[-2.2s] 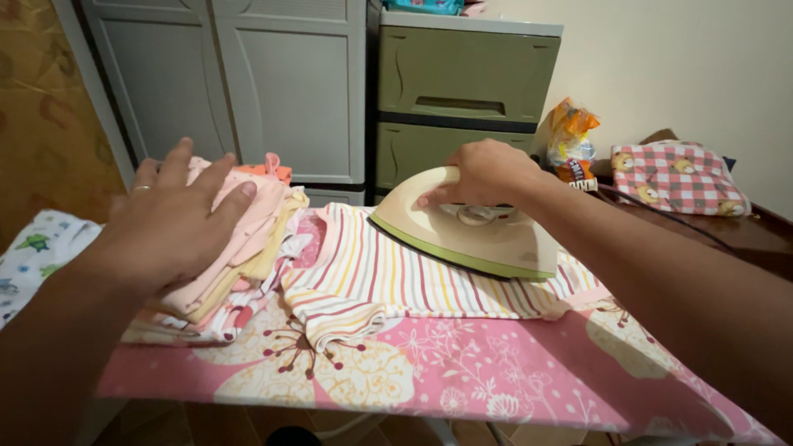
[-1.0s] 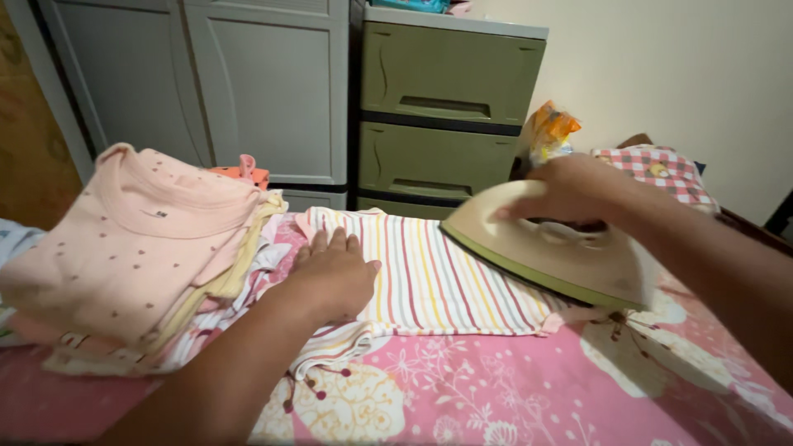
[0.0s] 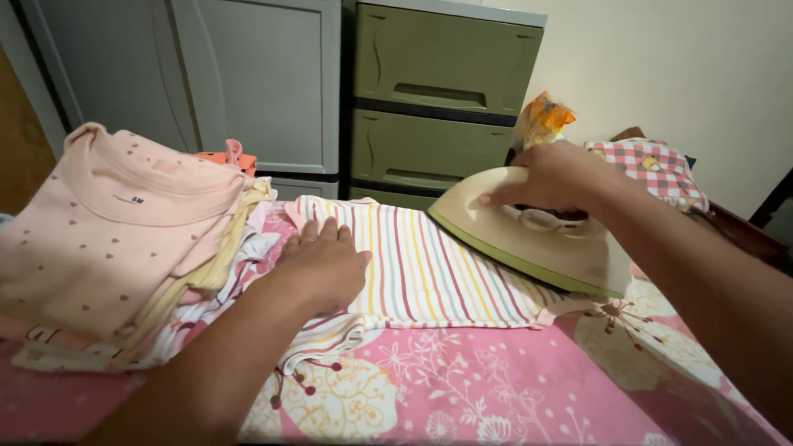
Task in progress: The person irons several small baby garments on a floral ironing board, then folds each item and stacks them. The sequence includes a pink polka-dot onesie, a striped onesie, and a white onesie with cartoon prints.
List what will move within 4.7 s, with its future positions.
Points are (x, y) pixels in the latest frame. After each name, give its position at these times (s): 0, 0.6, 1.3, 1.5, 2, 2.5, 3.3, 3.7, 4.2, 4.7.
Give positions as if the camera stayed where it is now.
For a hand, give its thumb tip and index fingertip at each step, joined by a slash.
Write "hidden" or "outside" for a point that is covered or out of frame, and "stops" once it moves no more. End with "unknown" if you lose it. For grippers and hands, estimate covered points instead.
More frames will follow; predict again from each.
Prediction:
cream and green iron: (535, 235) (501, 260) (652, 162) (694, 168) (700, 185) (721, 175) stops
striped baby onesie: (431, 273) (431, 273) (431, 273) (431, 273) (450, 269) (448, 272) (436, 250) (438, 247) (436, 248) (423, 245)
left hand: (364, 252)/(341, 228) (327, 247)/(333, 234) (364, 365)/(343, 306) (340, 376)/(341, 315) (319, 353)/(323, 335) (324, 339)/(313, 333) (323, 206)/(331, 204) (350, 219)/(352, 212) (391, 182)/(385, 187) (332, 212)/(325, 208)
right hand: (487, 206)/(520, 186) (454, 249)/(477, 219) (688, 114)/(677, 148) outside/(736, 168) (777, 174)/(732, 183) (642, 99)/(636, 104) (507, 269)/(513, 264) (506, 259)/(498, 253) (497, 224)/(499, 204) (479, 222)/(475, 209)

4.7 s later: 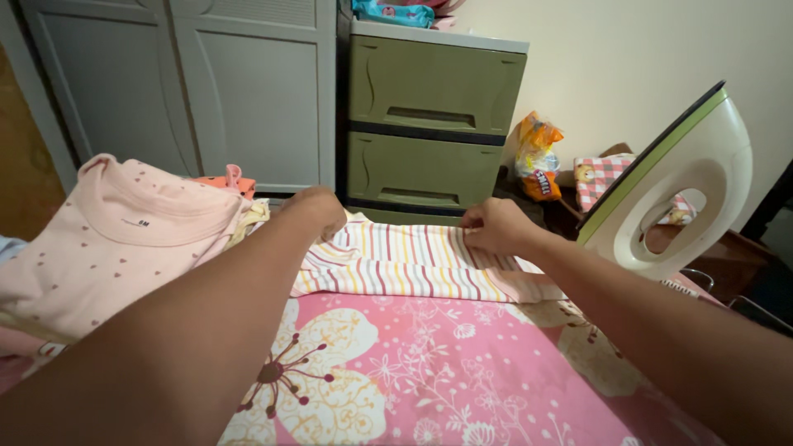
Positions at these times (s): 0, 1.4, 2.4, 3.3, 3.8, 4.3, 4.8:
striped baby onesie: (415, 263) (420, 273) (388, 264) (401, 264) (425, 248) (394, 269) (378, 285)
left hand: (326, 233)/(319, 229) (366, 204)/(378, 185) (533, 280)/(507, 235) (498, 253)/(492, 239) (417, 213)/(423, 206) (346, 226)/(337, 190) (363, 279)/(364, 238)
right hand: (468, 239)/(464, 226) (501, 208)/(498, 180) (533, 278)/(538, 274) (526, 238)/(521, 224) (463, 198)/(436, 193) (385, 232)/(383, 217) (374, 281)/(370, 239)

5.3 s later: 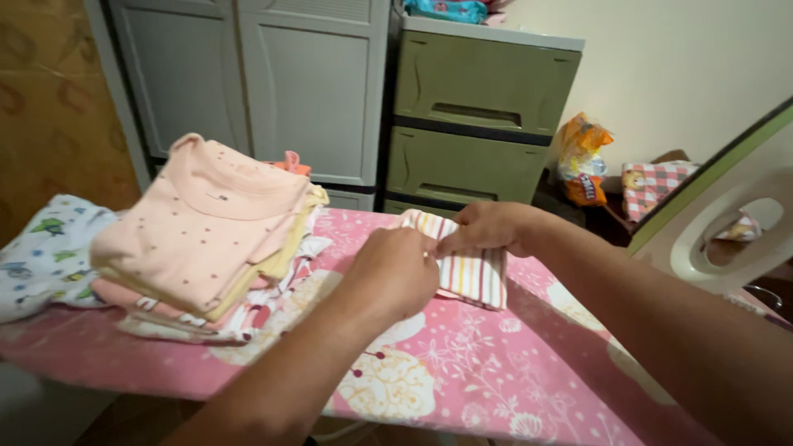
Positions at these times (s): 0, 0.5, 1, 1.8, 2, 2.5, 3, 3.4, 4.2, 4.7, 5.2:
striped baby onesie: (461, 263) (362, 174) (114, 130) (141, 210) (188, 206) stops
white cartoon-print baby garment: (50, 254) (50, 254) (50, 254) (50, 254) (27, 272) outside (523, 193) (505, 282) (586, 174) (507, 272) (536, 276)
left hand: (428, 256)/(432, 251) (407, 162)/(370, 125) (47, 104)/(52, 44) (28, 174)/(23, 194) (25, 255)/outside outside (463, 154)/(433, 105) (468, 221)/(470, 234) (387, 34)/(399, 53) (438, 319)/(436, 284) (460, 316)/(474, 307)
right hand: (432, 254)/(443, 251) (383, 112)/(370, 125) (148, 60)/(138, 30) (150, 157)/(167, 137) (137, 148)/(151, 116) outside (537, 107)/(514, 117) (563, 192)/(541, 161) (725, 88)/(691, 100) (570, 273)/(586, 241) (598, 281)/(617, 246)

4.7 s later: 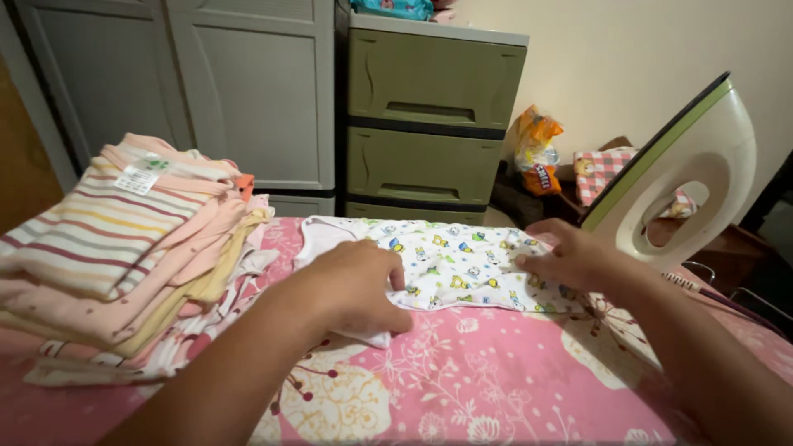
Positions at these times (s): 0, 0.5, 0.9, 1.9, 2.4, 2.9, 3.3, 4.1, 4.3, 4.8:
cream and green iron: (675, 186) (675, 186) (675, 186) (513, 253) (471, 280) (532, 284) (416, 271) (559, 257) (601, 269) (503, 259)
white cartoon-print baby garment: (452, 266) (468, 268) (404, 297) stops
left hand: (395, 318)/(393, 284) (412, 314)/(428, 303) (363, 270)/(347, 269) (315, 266)/(304, 228) (300, 282)/(296, 248) (301, 284)/(293, 252) (286, 294)/(278, 248) (340, 289)/(306, 279) (341, 282)/(305, 266) (329, 287)/(300, 277)
right hand: (525, 262)/(538, 230) (549, 268)/(565, 233) (680, 240)/(681, 258) (475, 243)/(487, 215) (423, 279)/(440, 227) (486, 283)/(501, 249) (370, 273)/(389, 229) (516, 248)/(535, 219) (556, 256)/(569, 232) (456, 253)/(470, 215)

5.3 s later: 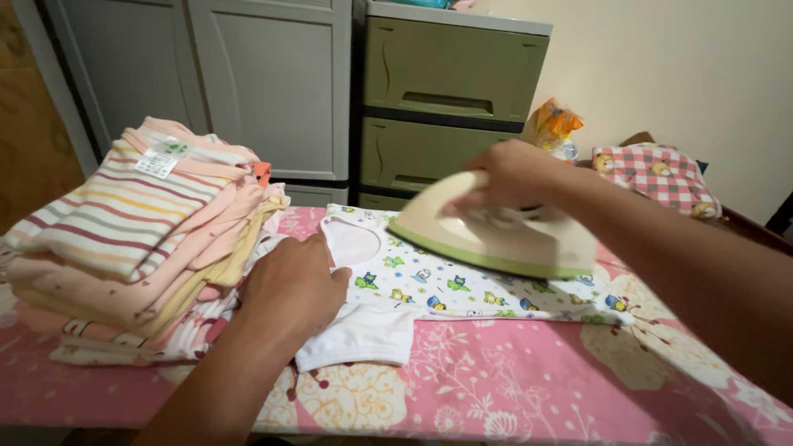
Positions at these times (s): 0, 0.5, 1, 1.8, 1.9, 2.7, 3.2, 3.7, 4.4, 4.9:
cream and green iron: (496, 229) (500, 229) (600, 241) (715, 185) (706, 186) (708, 183) (708, 183) (643, 175) (577, 237) (489, 227)
white cartoon-print baby garment: (440, 282) (440, 282) (440, 282) (440, 282) (440, 282) (474, 262) (477, 315) stops
left hand: (346, 276)/(318, 268) (350, 276)/(323, 268) (350, 276)/(324, 263) (417, 301)/(409, 279) (426, 318)/(419, 296) (422, 286)/(436, 278) (396, 251)/(393, 244) (341, 225)/(338, 225) (334, 216)/(318, 199) (338, 210)/(319, 201)
right hand: (452, 217)/(474, 190) (455, 215)/(476, 182) (546, 211)/(578, 193) outside/(757, 184) outside/(754, 179) (611, 307)/(602, 303) (744, 208)/(733, 215) (670, 142)/(667, 145) (530, 214)/(545, 192) (451, 207)/(470, 175)

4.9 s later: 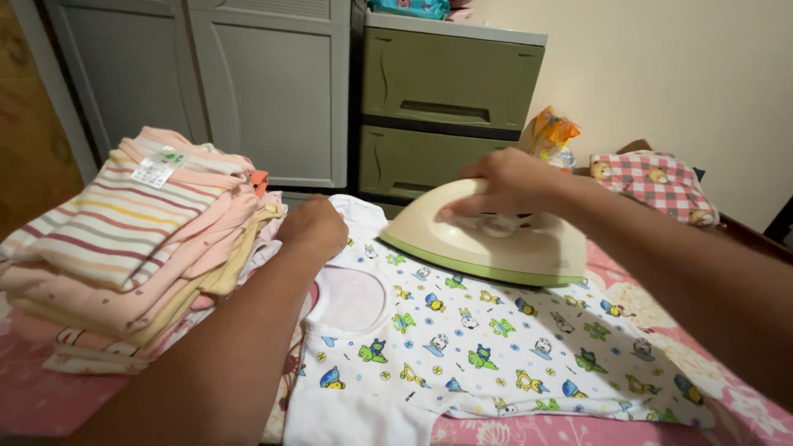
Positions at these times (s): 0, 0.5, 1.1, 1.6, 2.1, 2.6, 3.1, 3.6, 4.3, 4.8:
cream and green iron: (489, 238) (457, 241) (430, 244) (419, 225) (436, 234) (623, 263) (710, 176) (713, 200) stops
white cartoon-print baby garment: (477, 328) (477, 328) (477, 328) (477, 328) (477, 328) (477, 328) (477, 328) (477, 328) (480, 323) (469, 94)
left hand: (339, 220)/(319, 211) (334, 197)/(318, 209) (306, 162)/(306, 203) (306, 161)/(294, 189) (315, 168)/(302, 194) (332, 220)/(318, 218) (332, 225)/(328, 224) (330, 226)/(326, 226) (329, 227)/(321, 219) outside
right hand: (452, 218)/(471, 186) (421, 226)/(440, 206) (380, 223)/(409, 187) (368, 205)/(405, 185) (390, 210)/(420, 190) (575, 219)/(606, 212) (776, 133)/(739, 168) outside/(744, 192) (528, 255)/(507, 230) (616, 46)/(621, 32)

